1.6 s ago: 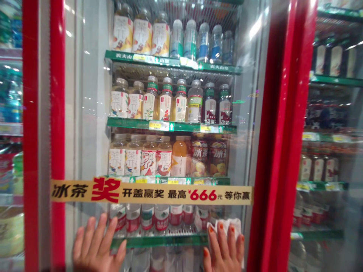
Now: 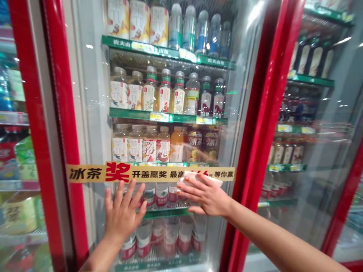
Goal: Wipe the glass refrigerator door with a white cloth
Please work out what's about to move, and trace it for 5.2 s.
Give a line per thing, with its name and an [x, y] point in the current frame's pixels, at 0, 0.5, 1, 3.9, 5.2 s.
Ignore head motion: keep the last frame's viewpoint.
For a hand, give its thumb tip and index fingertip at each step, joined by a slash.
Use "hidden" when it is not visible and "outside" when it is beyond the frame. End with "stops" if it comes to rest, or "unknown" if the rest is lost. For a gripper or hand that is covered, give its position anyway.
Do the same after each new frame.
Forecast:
white cloth: [200, 184] [212, 153] [220, 134] [198, 198] [223, 177]
left hand: [147, 199]/[144, 185] [137, 182]/[138, 169] [145, 162]/[146, 144] [146, 168]/[145, 143] [146, 167]/[144, 141]
right hand: [188, 198]/[179, 180] [196, 168]/[190, 150] [201, 151]/[198, 131] [180, 218]/[176, 200] [199, 194]/[208, 177]

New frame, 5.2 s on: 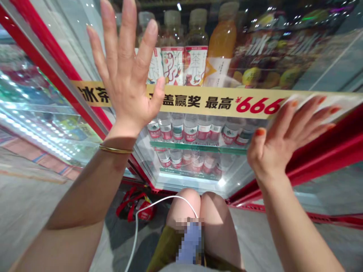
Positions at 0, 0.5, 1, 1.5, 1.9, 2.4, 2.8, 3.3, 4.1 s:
white cloth: [315, 112] [286, 138] [250, 159] [274, 121] [317, 55] [274, 82] [226, 116] [245, 100] [232, 91]
left hand: [164, 88]/[153, 28] [161, 100]/[152, 55] [160, 120]/[154, 97] [161, 120]/[153, 98] [161, 121]/[154, 98] [163, 121]/[159, 98] stops
right hand: [241, 137]/[271, 112] [237, 149]/[258, 133] [228, 159]/[240, 150] unknown

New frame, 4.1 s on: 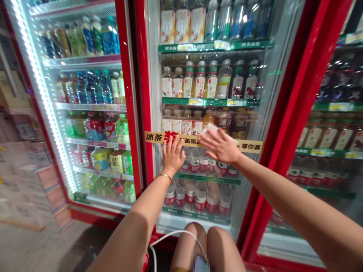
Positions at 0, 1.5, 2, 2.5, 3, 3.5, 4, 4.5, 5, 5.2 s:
white cloth: [216, 138] [221, 148] [213, 123] [200, 111] [210, 118] [217, 172] [212, 184] [218, 179] [225, 170] [254, 158]
left hand: [182, 152]/[183, 140] [181, 152]/[182, 139] [182, 151]/[181, 139] [181, 149]/[168, 137] [179, 150]/[168, 137] [187, 160]/[188, 145] [186, 161]/[186, 146] [188, 160]/[183, 149] [184, 161]/[186, 150] [184, 160]/[187, 148]
right hand: [217, 131]/[213, 127] [210, 158]/[204, 145] [198, 140]/[192, 126] [184, 128]/[179, 112] [194, 128]/[195, 111] [210, 178]/[209, 165] [204, 187]/[204, 173] [206, 185]/[207, 171] [214, 175]/[218, 163] [233, 165]/[246, 154]

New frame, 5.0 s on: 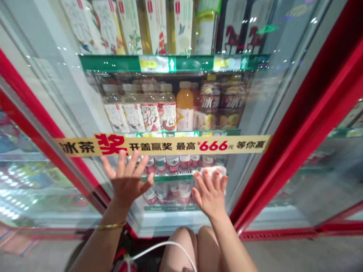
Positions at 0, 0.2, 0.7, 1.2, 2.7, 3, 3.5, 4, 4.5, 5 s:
white cloth: [211, 178] [253, 161] [248, 156] [242, 156] [235, 144] [228, 168] [236, 168] [234, 172] [233, 173] [239, 166]
left hand: [151, 172]/[149, 159] [150, 172]/[147, 159] [146, 179]/[136, 164] [147, 182]/[136, 167] [146, 180]/[136, 166] stops
right hand: [196, 184]/[200, 172] [222, 169]/[241, 156] [215, 169]/[232, 154] [211, 168]/[227, 151] [203, 160]/[221, 141] [203, 175]/[209, 160] [207, 175]/[218, 160] [206, 179]/[216, 167] [207, 180]/[217, 166] [212, 174]/[224, 159]

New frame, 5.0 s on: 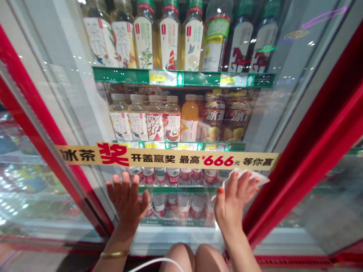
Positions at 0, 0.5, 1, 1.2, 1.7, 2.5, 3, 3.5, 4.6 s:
white cloth: [244, 183] [238, 182] [241, 180] [209, 166] [219, 178] [245, 178] [255, 171] [251, 174] [181, 169]
left hand: [144, 190]/[137, 177] [144, 190]/[136, 179] [144, 190]/[137, 176] [144, 190]/[137, 176] [144, 189]/[136, 177] [145, 189]/[136, 178] [145, 189]/[136, 177] [145, 190]/[136, 178] [135, 193]/[125, 183]
right hand: [214, 189]/[228, 174] [210, 188]/[223, 173] [208, 186]/[221, 171] [184, 180]/[195, 163] [190, 186]/[213, 170] [204, 185]/[225, 171] [215, 180]/[236, 166] [213, 183]/[233, 169] [159, 186]/[164, 166]

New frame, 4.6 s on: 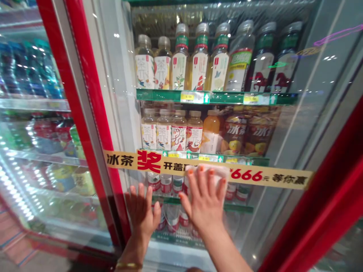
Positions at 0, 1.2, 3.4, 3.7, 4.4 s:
white cloth: [208, 179] [204, 199] [242, 173] [261, 186] [262, 175]
right hand: [184, 194]/[193, 175] [189, 208]/[188, 190] [208, 183]/[220, 164] [228, 192]/[238, 178] [227, 179]/[251, 163]

